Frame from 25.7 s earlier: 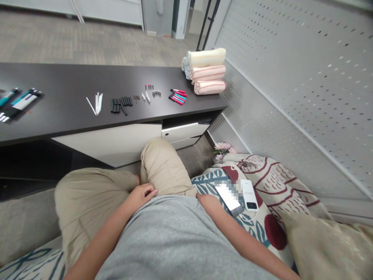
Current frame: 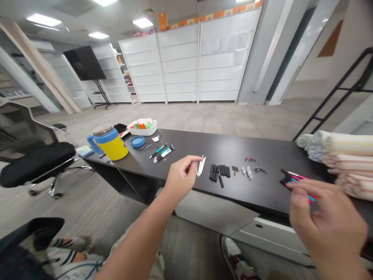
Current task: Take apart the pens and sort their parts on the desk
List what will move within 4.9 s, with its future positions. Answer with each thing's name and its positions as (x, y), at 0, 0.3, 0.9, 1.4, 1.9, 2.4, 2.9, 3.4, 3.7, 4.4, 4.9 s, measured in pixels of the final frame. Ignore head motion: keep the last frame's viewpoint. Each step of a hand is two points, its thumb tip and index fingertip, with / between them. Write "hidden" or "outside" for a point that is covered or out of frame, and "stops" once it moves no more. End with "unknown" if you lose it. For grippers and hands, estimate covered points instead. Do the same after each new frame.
white pen with black ends: (164, 154) (164, 154) (164, 154) (164, 154) (164, 154) (165, 151) (171, 158) (173, 161) (185, 163) (221, 196) (221, 196)
left hand: (195, 166)/(202, 163) (189, 170)/(193, 168) (194, 169)/(196, 164) (194, 174)/(193, 165) (185, 164)/(185, 161) (170, 160)/(169, 157) (172, 160)/(170, 156) (173, 160)/(172, 161) (188, 165)/(188, 165) (216, 197)/(220, 195) (219, 199)/(221, 196)

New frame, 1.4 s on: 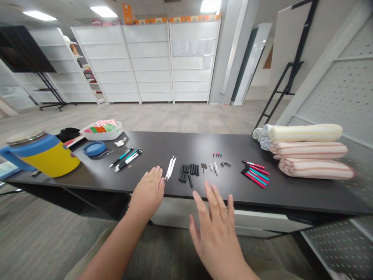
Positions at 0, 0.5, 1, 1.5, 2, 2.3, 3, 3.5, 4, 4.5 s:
white pen with black ends: (129, 159) (129, 159) (131, 158) (139, 166) (141, 168) (154, 169) (190, 200) (189, 201) (189, 198) (188, 193)
left hand: (163, 180)/(163, 170) (151, 172)/(153, 167) (136, 168)/(136, 164) (138, 168)/(137, 164) (139, 168)/(139, 169) (154, 172)/(155, 171) (184, 203)/(188, 200) (186, 205)/(189, 201) (184, 202)/(187, 199) (186, 196)/(186, 195)
right hand: (198, 216)/(193, 195) (203, 215)/(200, 191) (196, 214)/(199, 191) (195, 214)/(199, 190) (194, 214)/(198, 190) (198, 206)/(199, 190) (203, 195)/(212, 212) (205, 195)/(211, 212) (205, 195)/(204, 204) (205, 194)/(203, 194)

